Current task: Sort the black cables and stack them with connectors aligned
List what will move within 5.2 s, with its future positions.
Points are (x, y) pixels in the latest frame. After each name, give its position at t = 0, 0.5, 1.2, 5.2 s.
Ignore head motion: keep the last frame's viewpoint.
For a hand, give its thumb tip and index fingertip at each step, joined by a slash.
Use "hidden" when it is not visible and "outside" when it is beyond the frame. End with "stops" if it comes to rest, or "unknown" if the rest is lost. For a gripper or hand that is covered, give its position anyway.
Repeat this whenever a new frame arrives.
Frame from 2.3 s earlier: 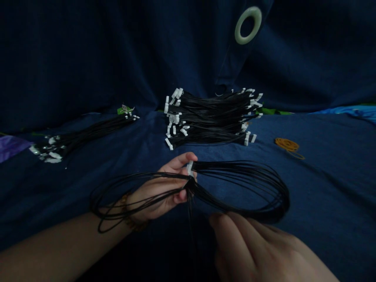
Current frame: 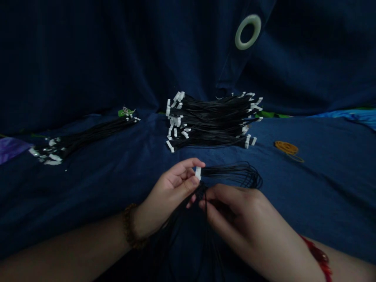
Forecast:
left hand: (201, 177)/(203, 166) (202, 185)/(203, 166) (202, 182)/(205, 168) (197, 183)/(199, 163)
right hand: (208, 203)/(203, 212) (213, 197)/(203, 193) (222, 191)/(214, 194) unknown

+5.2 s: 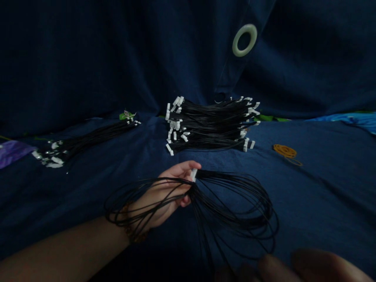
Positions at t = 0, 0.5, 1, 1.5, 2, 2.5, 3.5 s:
looped bundle of black cables with white connectors: (194, 190) (194, 190) (191, 186) (191, 188) (191, 187) (190, 186) (188, 182)
left hand: (195, 186)/(196, 167) (195, 185)/(198, 167) (189, 182)/(192, 163) (194, 184)/(196, 164) (194, 182)/(196, 164) (191, 182)/(193, 161) (187, 175)/(189, 159)

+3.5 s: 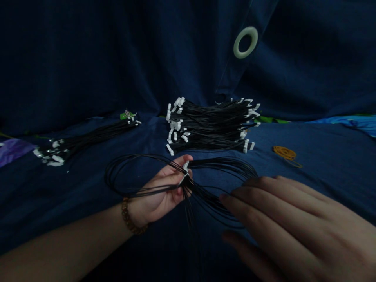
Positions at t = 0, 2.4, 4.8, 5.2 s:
looped bundle of black cables with white connectors: (188, 182) (190, 188) (194, 202) (196, 200)
left hand: (187, 174)/(189, 159) (194, 185)/(196, 164) (198, 199)/(210, 182) (198, 197)/(209, 179)
right hand: (249, 228)/(233, 221) (307, 228)/(257, 218) (265, 190)/(256, 181) (247, 156)/(241, 156)

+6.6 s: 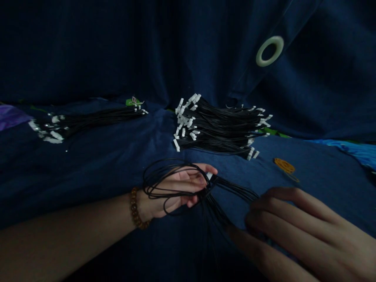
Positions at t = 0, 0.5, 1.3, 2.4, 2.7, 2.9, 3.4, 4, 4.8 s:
right hand: (262, 250)/(235, 239) (259, 227)/(240, 228) outside (248, 212)/(230, 207) (250, 216)/(228, 202) (247, 211)/(233, 208) (240, 207)/(237, 218) (239, 208)/(242, 223) (240, 200)/(232, 192)

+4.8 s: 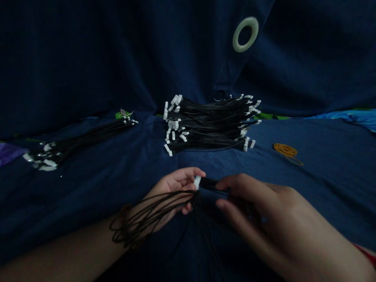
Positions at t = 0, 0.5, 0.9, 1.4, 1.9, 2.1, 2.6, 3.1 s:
looped bundle of black cables with white connectors: (197, 196) (194, 193) (191, 193) (191, 195) (193, 200) (194, 201) (196, 201) (199, 206)
left hand: (201, 188)/(204, 175) (198, 187)/(199, 167) (193, 185)/(199, 168) (193, 186)/(200, 168) (198, 193)/(203, 173) (198, 194)/(205, 176) (201, 196)/(208, 181) (200, 198)/(209, 181)
right hand: (227, 202)/(219, 195) (248, 210)/(244, 214) (246, 181)/(230, 190) (247, 172)/(228, 178) (230, 215)/(219, 217) (235, 213)/(214, 198) (229, 210)/(221, 200) (227, 225)/(219, 210)

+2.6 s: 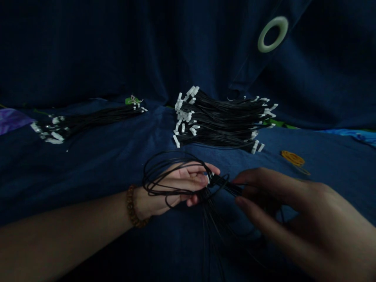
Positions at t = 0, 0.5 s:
right hand: (243, 201)/(234, 191) (243, 214)/(234, 199)

